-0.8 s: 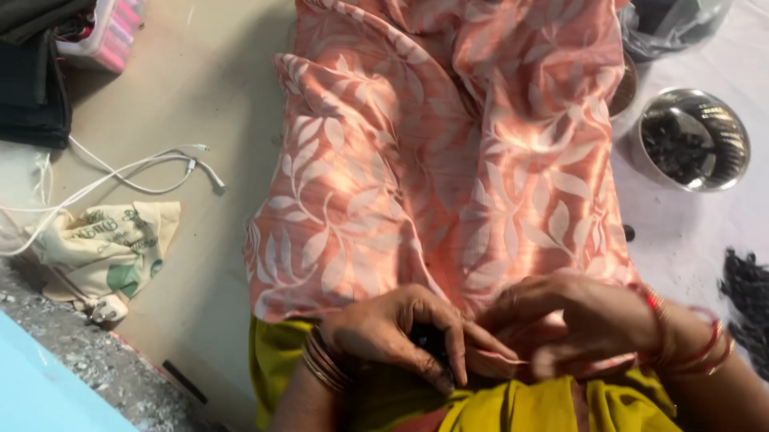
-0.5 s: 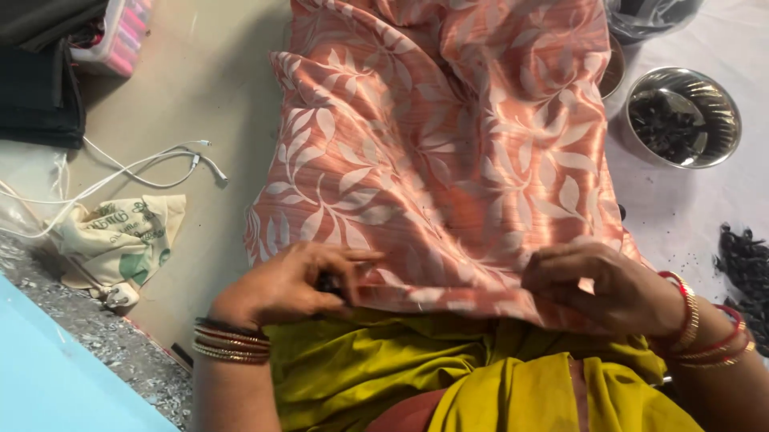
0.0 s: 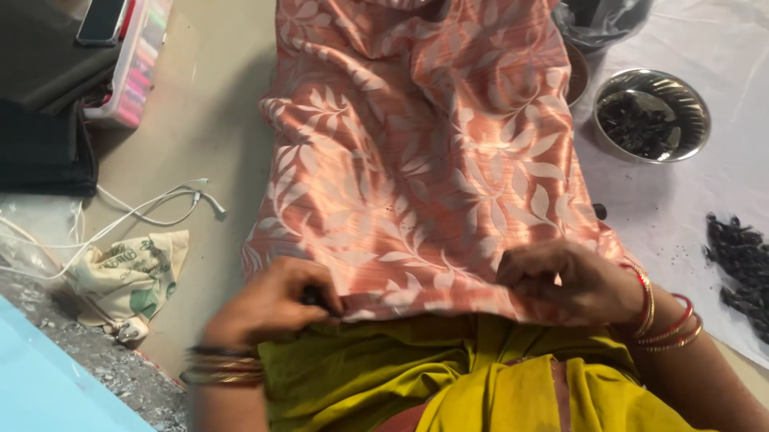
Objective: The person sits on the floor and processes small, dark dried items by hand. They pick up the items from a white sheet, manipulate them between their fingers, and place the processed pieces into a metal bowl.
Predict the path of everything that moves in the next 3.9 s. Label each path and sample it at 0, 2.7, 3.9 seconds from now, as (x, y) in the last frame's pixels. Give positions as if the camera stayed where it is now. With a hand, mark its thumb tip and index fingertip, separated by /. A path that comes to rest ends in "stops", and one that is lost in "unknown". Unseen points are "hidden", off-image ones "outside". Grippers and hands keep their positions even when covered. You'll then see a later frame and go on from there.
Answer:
peach leaf-patterned satin cloth: (423, 168) (436, 144) (426, 146)
strung bunch of black buds: (315, 296) hidden (427, 291)
left hand: (330, 325)/(337, 312) (421, 325)/(416, 339) (442, 322)/(441, 315)
right hand: (522, 294)/(512, 293) (588, 243)/(613, 227) (578, 257)/(569, 232)

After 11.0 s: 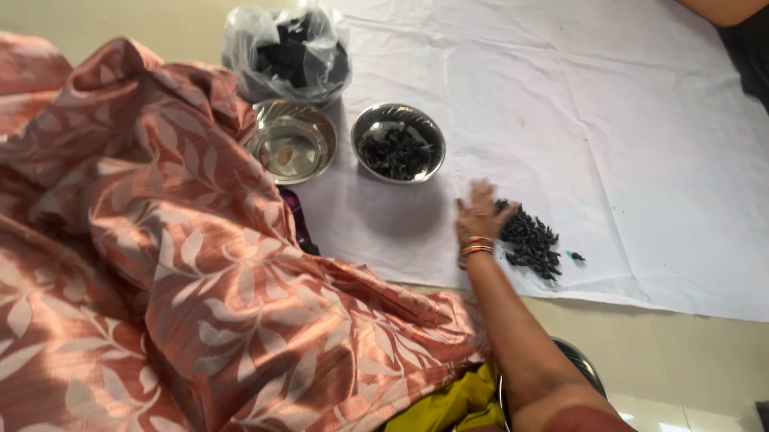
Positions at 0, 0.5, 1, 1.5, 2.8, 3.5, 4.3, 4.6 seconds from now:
small black bud: hidden hidden hidden (387, 223) (234, 419) outside outside outside
small clump of black buds: hidden (441, 201) (390, 205) stops
right hand: (459, 198)/(476, 179) (442, 207)/(444, 189) (441, 206)/(441, 203) (387, 229)/(386, 222) (258, 417)/(255, 401) (263, 424)/(255, 423) (297, 320)/(303, 357) (280, 326)/(263, 287)

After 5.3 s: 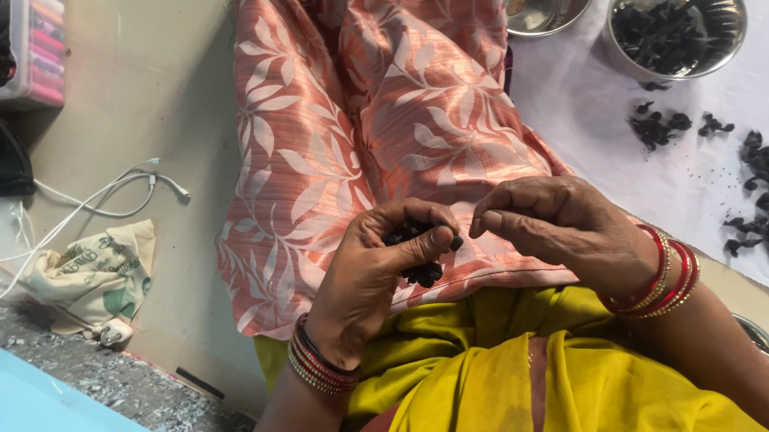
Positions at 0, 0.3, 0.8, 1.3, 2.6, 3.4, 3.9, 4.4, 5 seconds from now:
strung bunch of black buds: (418, 254) (412, 257) (412, 251) (412, 247) (432, 267) (396, 265) (375, 259) (411, 248) (429, 254)
small black bud: (455, 241) (449, 229) (444, 218) (448, 224) (469, 255) (422, 233) (401, 224) (432, 200) (463, 222)
left hand: (442, 233)/(446, 222) (434, 221)/(440, 214) (427, 219)/(427, 210) (443, 221)/(438, 214) (462, 248)/(464, 242) (424, 263)/(429, 247) (403, 246)/(397, 233) (426, 211)/(420, 205) (450, 236)/(452, 218)
right hand: (493, 225)/(483, 236) (486, 223)/(472, 231) (461, 264)/(451, 262) (459, 254)/(453, 254) (486, 233)/(472, 230) (482, 226)/(483, 219) (551, 281)/(516, 267) (677, 248)/(554, 252) (568, 180)/(452, 167)

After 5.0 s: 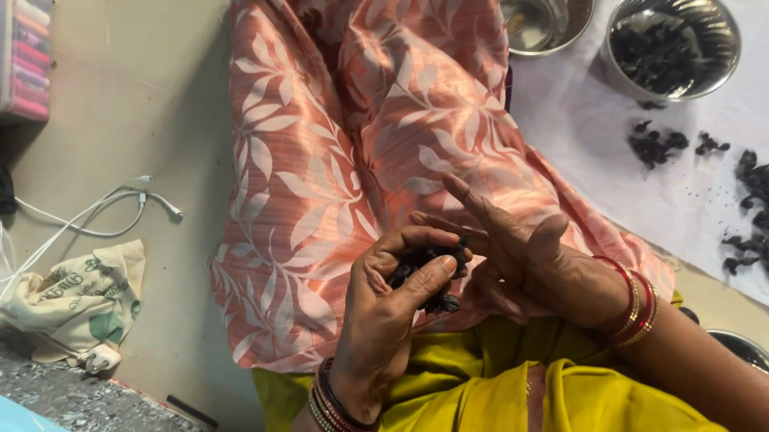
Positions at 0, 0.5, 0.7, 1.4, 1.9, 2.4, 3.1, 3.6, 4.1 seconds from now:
strung bunch of black buds: (429, 278) (418, 269) (421, 269) (443, 293) (420, 276) (423, 279) (432, 279) (448, 292) (454, 290)
small black bud: (463, 246) (427, 224) (446, 250) (451, 249) (454, 247) (461, 254) hidden hidden (490, 274)
left hand: (450, 260)/(451, 242) (421, 241)/(427, 222) (433, 248)/(433, 233) (482, 292)/(484, 282) (450, 261)/(441, 245) (450, 266)/(443, 249) (451, 262)/(446, 248) (482, 295)/(480, 281) (487, 289)/(482, 262)
right hand: (565, 210)/(449, 189) (500, 272)/(438, 245) (519, 212)/(459, 222) (637, 132)/(619, 159) (684, 235)/(629, 295) (665, 218)/(500, 164) (537, 195)/(519, 222) (638, 143)/(635, 154) (589, 223)/(551, 187)

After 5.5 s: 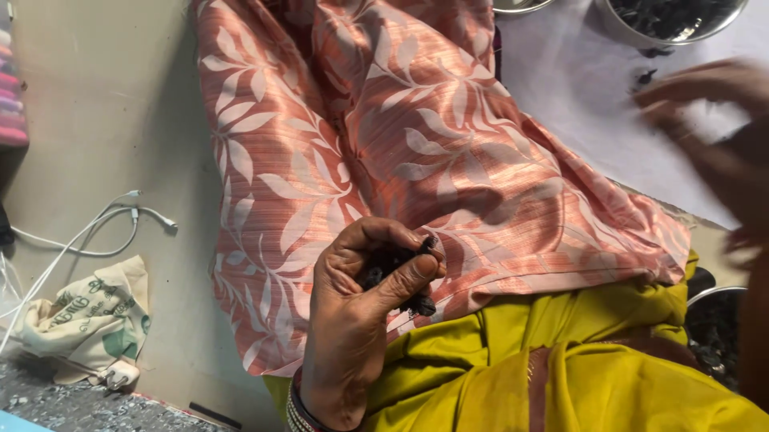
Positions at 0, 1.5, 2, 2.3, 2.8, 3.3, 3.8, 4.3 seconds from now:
strung bunch of black buds: (400, 276) (420, 272) (413, 275) (422, 289) (427, 283) (422, 284) (432, 275) (430, 273)
small black bud: hidden hidden hidden hidden hidden (737, 187) (552, 199) (476, 256)
left hand: (423, 262)/(409, 243) (418, 249)/(415, 234) (446, 267)/(433, 256) (461, 292)/(457, 279) (463, 286)/(468, 278) (452, 273)/(454, 263) (473, 267)/(471, 263) (474, 271)/(472, 250)

